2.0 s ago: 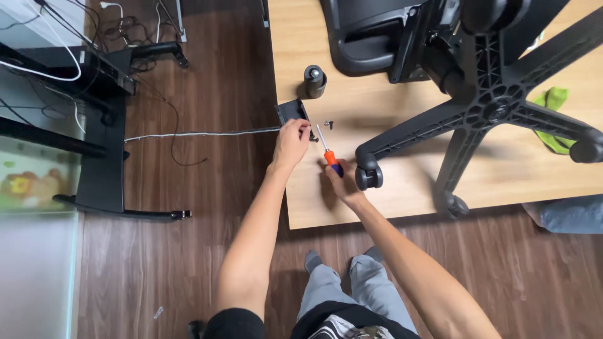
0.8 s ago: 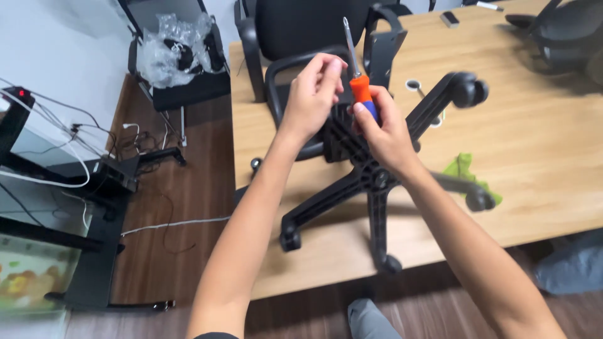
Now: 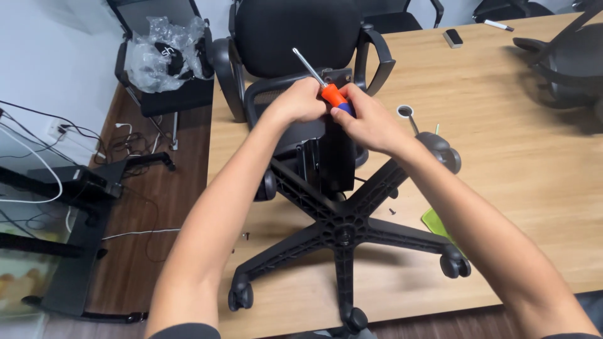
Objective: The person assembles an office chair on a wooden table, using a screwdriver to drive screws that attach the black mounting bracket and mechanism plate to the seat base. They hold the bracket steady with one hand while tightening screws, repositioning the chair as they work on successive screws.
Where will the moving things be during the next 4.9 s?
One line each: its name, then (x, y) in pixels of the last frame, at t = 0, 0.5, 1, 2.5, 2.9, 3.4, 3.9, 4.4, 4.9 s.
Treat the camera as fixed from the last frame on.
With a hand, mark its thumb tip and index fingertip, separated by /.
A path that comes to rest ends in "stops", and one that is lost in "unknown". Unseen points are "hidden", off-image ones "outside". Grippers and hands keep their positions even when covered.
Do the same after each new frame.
orange and blue screwdriver: (332, 94) (337, 88) (342, 93) (346, 146) (343, 153) (342, 152) (341, 154) (340, 156) (329, 166)
left hand: (326, 110)/(334, 103) (345, 110)/(342, 95) (326, 91)/(315, 89) (323, 156)/(322, 154) (321, 161)/(320, 160) (320, 160)/(320, 162) (317, 154)/(314, 158) (315, 157)/(313, 162) (317, 159)/(316, 164)
right hand: (334, 113)/(336, 100) (342, 101)/(341, 90) (349, 103)/(343, 95) (336, 148)/(338, 152) (334, 156)/(339, 156) (333, 155)/(338, 155) (332, 157)/(337, 157) (331, 157)/(336, 157) (324, 170)/(327, 164)

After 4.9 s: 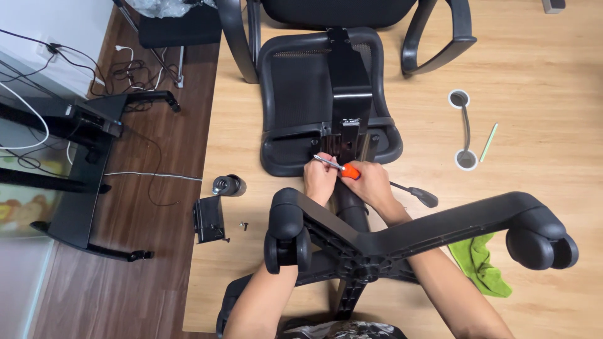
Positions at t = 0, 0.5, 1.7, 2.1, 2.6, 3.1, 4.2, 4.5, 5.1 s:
orange and blue screwdriver: (349, 171) (344, 170) (354, 166) (355, 166) (325, 159) (289, 183) (280, 183) (332, 160) (375, 169)
left hand: (335, 158)/(333, 162) (335, 157)/(332, 160) (329, 119)/(326, 121) (320, 138)/(322, 138) (297, 161)/(299, 163) (273, 189)/(275, 191) (269, 187)/(272, 187) (322, 166)/(322, 160) (336, 166)/(335, 164)
right hand: (342, 176)/(347, 167) (340, 175)/(351, 171) (340, 164)/(358, 165) (341, 164)/(355, 168) (324, 168)/(313, 159) (288, 191)/(284, 181) (281, 192)/(277, 180) (324, 170)/(325, 160) (361, 169)/(358, 167)

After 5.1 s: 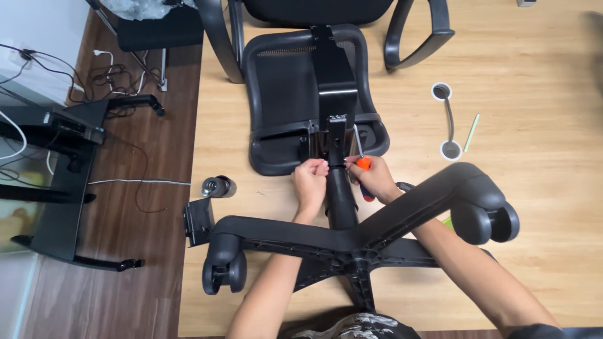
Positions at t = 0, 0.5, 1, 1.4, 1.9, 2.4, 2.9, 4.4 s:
orange and blue screwdriver: (363, 164) (365, 164) (367, 169) (368, 169) (366, 170) (386, 165) (360, 185) (288, 184)
black wheeled chair base with column and bracket: (341, 205) (340, 205) (342, 209) (342, 210) (343, 211) (343, 214) (337, 218) (342, 227)
left hand: (324, 162)/(324, 160) (322, 155)/(323, 153) (336, 108)/(342, 106) (347, 135)/(352, 131) (348, 144)/(353, 141) (346, 140)/(351, 139) (337, 126)/(348, 127) (264, 168)/(276, 171)
right hand: (349, 165)/(345, 163) (349, 162)/(347, 164) (350, 166)/(346, 168) (351, 165)/(348, 170) (351, 167)/(350, 171) (379, 160)/(375, 163) (357, 195)/(349, 182) (350, 95)/(344, 104)

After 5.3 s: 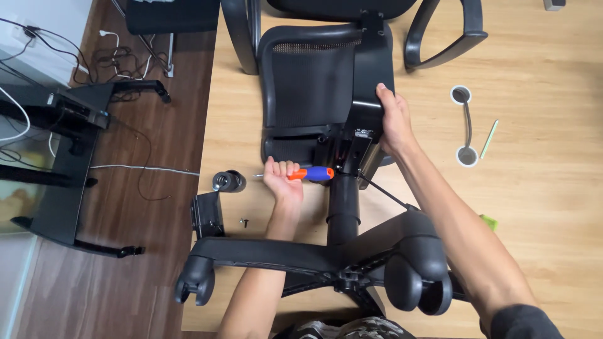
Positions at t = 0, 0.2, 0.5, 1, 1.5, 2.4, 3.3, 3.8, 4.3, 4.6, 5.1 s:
orange and blue screwdriver: (300, 174) (302, 170) (297, 171) (299, 161) (310, 165) (136, 150) (298, 159) (308, 149) (309, 148) (289, 143) (310, 150)
black wheeled chair base with column and bracket: (344, 215) (342, 213) (341, 214) (343, 213) (342, 215) (350, 214) (339, 207) stops
left hand: (269, 158)/(275, 176) (272, 155)/(277, 175) (266, 156)/(272, 175) (276, 141)/(280, 164) (282, 143)/(285, 167) (67, 133)/(90, 168) (266, 141)/(273, 155) (279, 135)/(282, 147) (272, 134)/(277, 142) (265, 130)/(269, 142) (284, 132)/(288, 145)
right hand: (380, 86)/(364, 92) (380, 90)/(367, 100) (385, 91)/(370, 100) (395, 93)/(383, 101) (395, 91)/(384, 100) (395, 94)/(382, 104) (379, 86)/(358, 78) stops

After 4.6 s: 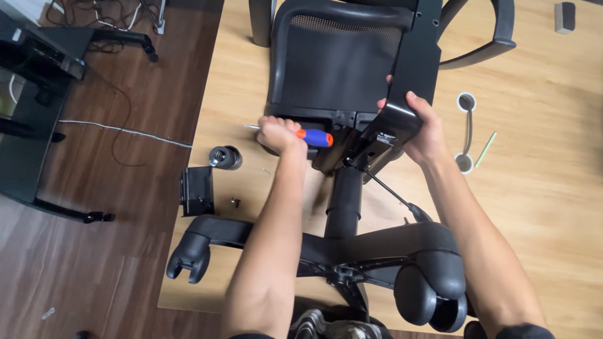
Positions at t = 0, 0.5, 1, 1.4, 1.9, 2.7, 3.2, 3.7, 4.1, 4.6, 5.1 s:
orange and blue screwdriver: (299, 135) (321, 145) (320, 148) (320, 150) (295, 143) (322, 145) (326, 148) (327, 146) (321, 151) (322, 142) (307, 144)
left hand: (276, 117)/(278, 130) (296, 121)/(299, 136) (297, 118)/(305, 128) (285, 124)/(291, 131) (266, 127)/(267, 138) (296, 124)/(299, 137) (303, 123)/(315, 131) (302, 127)/(303, 140) (296, 129)/(308, 132) (295, 119)/(298, 133) (278, 125)/(284, 134)
right hand: (412, 92)/(392, 79) (409, 93)/(389, 80) (406, 95)/(385, 82) (403, 96)/(381, 82) (404, 97)/(383, 84) (411, 94)/(390, 83) (410, 94)/(390, 80) (411, 95)/(389, 82) (406, 99)/(385, 86) stops

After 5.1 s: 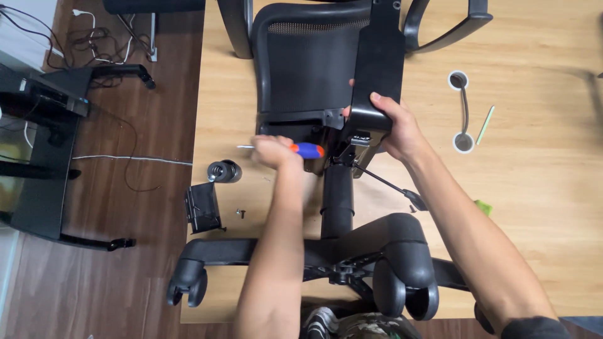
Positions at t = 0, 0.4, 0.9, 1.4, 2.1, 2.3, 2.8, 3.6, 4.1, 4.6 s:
orange and blue screwdriver: (292, 149) (293, 148) (274, 142) (281, 176) (288, 162) (290, 161) (290, 164) (289, 158) (303, 169) (304, 135)
black wheeled chair base with column and bracket: (337, 205) (337, 207) (340, 210) (341, 214) (340, 212) (340, 211) (339, 213) (338, 212) (339, 213) (345, 218)
left hand: (261, 136)/(267, 143) (264, 134)/(268, 145) (254, 99)/(263, 120) (316, 173)/(309, 173) (310, 167)/(314, 165) (307, 167)/(314, 166) (307, 170)/(314, 167) (305, 165)/(312, 164) (327, 178)/(326, 178) (332, 118)/(325, 113)
right hand: (374, 92)/(353, 85) (375, 95)/(354, 84) (373, 92)/(352, 86) (371, 100)/(351, 90) (381, 100)/(360, 88) (382, 103)/(360, 90) (379, 82)/(358, 81) (379, 90)/(359, 84) (379, 94)/(359, 87) (370, 87)/(358, 98)

